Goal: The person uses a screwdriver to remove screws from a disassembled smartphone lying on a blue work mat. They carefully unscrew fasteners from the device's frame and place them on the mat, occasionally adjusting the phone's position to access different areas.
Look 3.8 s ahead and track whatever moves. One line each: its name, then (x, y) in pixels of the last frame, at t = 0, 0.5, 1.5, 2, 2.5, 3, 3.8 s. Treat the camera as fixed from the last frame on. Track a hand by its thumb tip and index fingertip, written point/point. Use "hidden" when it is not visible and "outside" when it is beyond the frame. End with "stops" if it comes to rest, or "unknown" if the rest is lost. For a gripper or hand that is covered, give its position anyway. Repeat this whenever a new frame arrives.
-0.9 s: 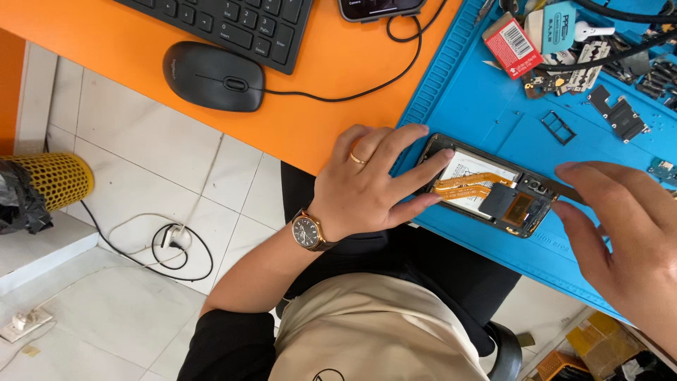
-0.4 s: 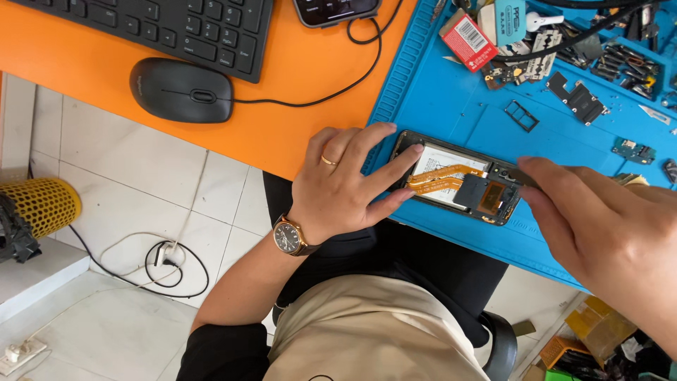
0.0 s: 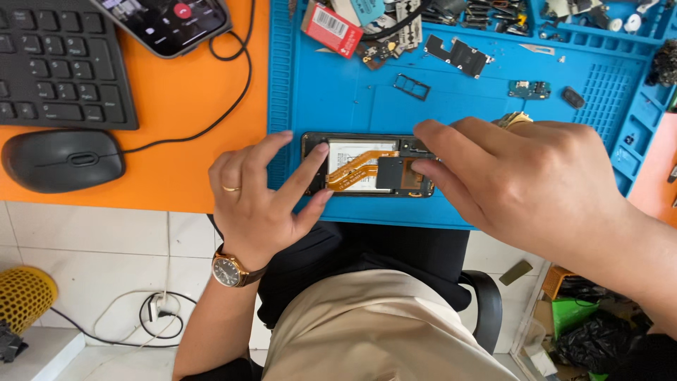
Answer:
small screwdriver with yellow handle: (425, 151) (439, 156) (498, 149) (528, 145) (490, 150) (494, 142) (501, 127)
left hand: (328, 189)/(322, 147) (356, 170)/(343, 145) (389, 155)/(398, 147) (395, 119)/(398, 132) (400, 116)/(402, 135) (436, 2)/(433, 20) (423, 104)/(412, 104)
right hand: (424, 165)/(431, 137) (437, 154)/(429, 134) (461, 150)/(458, 147) (515, 155)/(516, 139) (480, 150)/(483, 141) (470, 168)/(463, 128) (475, 121)/(478, 129)

